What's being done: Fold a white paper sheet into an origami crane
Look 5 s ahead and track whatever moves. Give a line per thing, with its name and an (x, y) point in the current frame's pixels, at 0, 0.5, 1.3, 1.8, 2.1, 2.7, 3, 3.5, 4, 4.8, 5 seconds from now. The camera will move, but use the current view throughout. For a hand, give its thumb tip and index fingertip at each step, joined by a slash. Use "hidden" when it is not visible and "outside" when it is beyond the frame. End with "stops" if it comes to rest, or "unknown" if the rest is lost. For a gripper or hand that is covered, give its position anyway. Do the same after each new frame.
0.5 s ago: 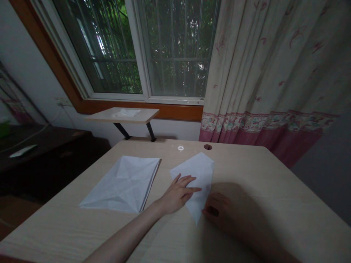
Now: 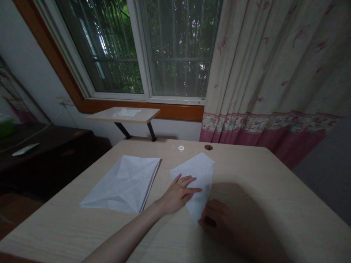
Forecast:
right hand: (206, 219)/(201, 219) (203, 224)/(203, 226) (217, 197)/(210, 192) (216, 194)/(210, 192) (215, 194)/(209, 192) (219, 193)/(211, 186) (217, 194)/(206, 188) (220, 190)/(212, 191) (220, 188)/(214, 189) (215, 192)/(208, 192) (214, 192)/(208, 191)

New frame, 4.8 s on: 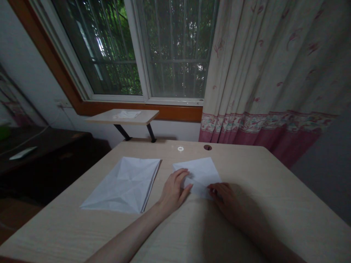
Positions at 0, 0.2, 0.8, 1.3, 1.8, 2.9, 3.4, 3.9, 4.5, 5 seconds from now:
white origami paper sheet: (199, 177) (199, 177) (199, 176) (199, 176) (202, 178) (208, 182) stops
left hand: (189, 186)/(189, 173) (188, 186)/(192, 181) (191, 191)/(199, 187) (193, 195)/(203, 188) (192, 190)/(199, 184) (190, 189)/(197, 183) (190, 187)/(196, 183) (193, 193)/(196, 183) (198, 208)/(192, 196) (201, 221)/(189, 208)
right hand: (214, 190)/(208, 191) (214, 191)/(208, 191) (213, 193)/(207, 191) (212, 194)/(206, 187) (210, 197)/(204, 194) (208, 199)/(200, 191) stops

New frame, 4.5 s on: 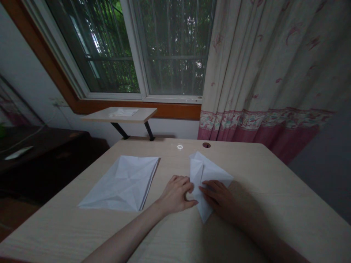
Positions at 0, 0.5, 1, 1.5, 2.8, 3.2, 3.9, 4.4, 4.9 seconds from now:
white origami paper sheet: (207, 180) (207, 179) (207, 180) (207, 179) (202, 181) stops
left hand: (196, 205)/(191, 194) (200, 217)/(188, 205) (202, 226)/(190, 209) (201, 205)/(194, 200) (192, 193)/(199, 188) (194, 192)/(193, 193) (199, 204)/(191, 191) (199, 206)/(198, 180) (199, 207)/(194, 175)
right hand: (208, 195)/(199, 189) (208, 196)/(199, 190) (208, 195)/(199, 190) (208, 195)/(199, 189) (214, 189)/(205, 183) (220, 182)/(213, 178) (216, 178)/(223, 167) (215, 180)/(220, 165) (223, 179)/(221, 167)

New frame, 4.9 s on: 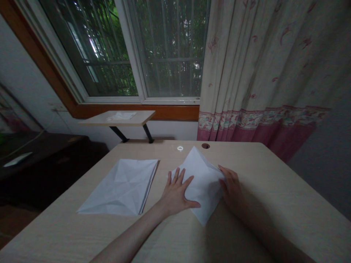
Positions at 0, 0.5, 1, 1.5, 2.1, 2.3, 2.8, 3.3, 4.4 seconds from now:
white origami paper sheet: (200, 184) (200, 186) (197, 190) (195, 194) (195, 194) (195, 194) (197, 193) stops
left hand: (199, 209)/(193, 177) (197, 195)/(191, 173) (183, 181)/(184, 169) (186, 181)/(189, 170) (189, 183)/(192, 174) (188, 182)/(191, 177) (189, 186)/(193, 181) (196, 197)/(198, 184) (197, 198)/(198, 182)
right hand: (222, 180)/(220, 168) (220, 184)/(216, 175) (221, 202)/(208, 185) (208, 210)/(199, 191) (206, 209)/(198, 194) (207, 204)/(198, 192) (209, 195)/(201, 191) (211, 194)/(203, 184) (208, 197)/(200, 183)

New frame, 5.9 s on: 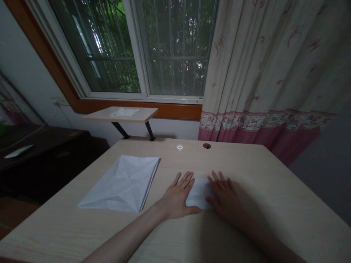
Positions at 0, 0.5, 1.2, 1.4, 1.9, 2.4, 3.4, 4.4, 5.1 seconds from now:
left hand: (200, 213)/(197, 180) (197, 207)/(196, 197) (188, 188)/(194, 186) (187, 188)/(192, 184) (180, 179)/(185, 178) (186, 183)/(190, 178) (198, 217)/(196, 181) (198, 217)/(198, 178) (183, 174)/(184, 164)
right hand: (208, 195)/(208, 179) (212, 192)/(207, 185) (219, 190)/(216, 187) (222, 189)/(220, 187) (225, 182)/(226, 174) (222, 178)/(218, 178) (219, 179)/(218, 181) (218, 177)/(217, 178) (221, 189)/(205, 179)

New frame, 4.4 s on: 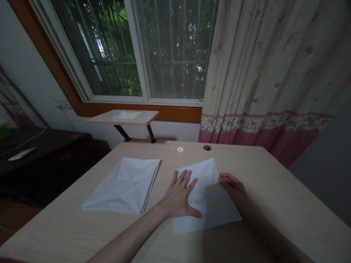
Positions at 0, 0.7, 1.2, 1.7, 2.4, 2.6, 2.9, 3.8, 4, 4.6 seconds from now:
white origami paper sheet: (202, 196) (198, 199) (188, 198) (187, 199) (194, 204) (197, 204) (200, 201) (199, 193) (200, 192) (201, 189)
left hand: (199, 219)/(199, 179) (185, 176)/(185, 166) (176, 175)/(178, 165) (183, 177)/(187, 171) (190, 191)/(198, 182) (190, 191)/(198, 182) (193, 194)/(197, 182) (194, 207)/(198, 196) (193, 205)/(196, 199) (188, 191)/(192, 186)
right hand: (219, 179)/(218, 179) (222, 190)/(206, 181) (210, 217)/(198, 194) (204, 222)/(194, 202) (206, 204)/(198, 199) (210, 201)/(201, 197) (212, 198)/(205, 192) (210, 212)/(204, 194) (210, 211)/(204, 199) (220, 202)/(207, 195)

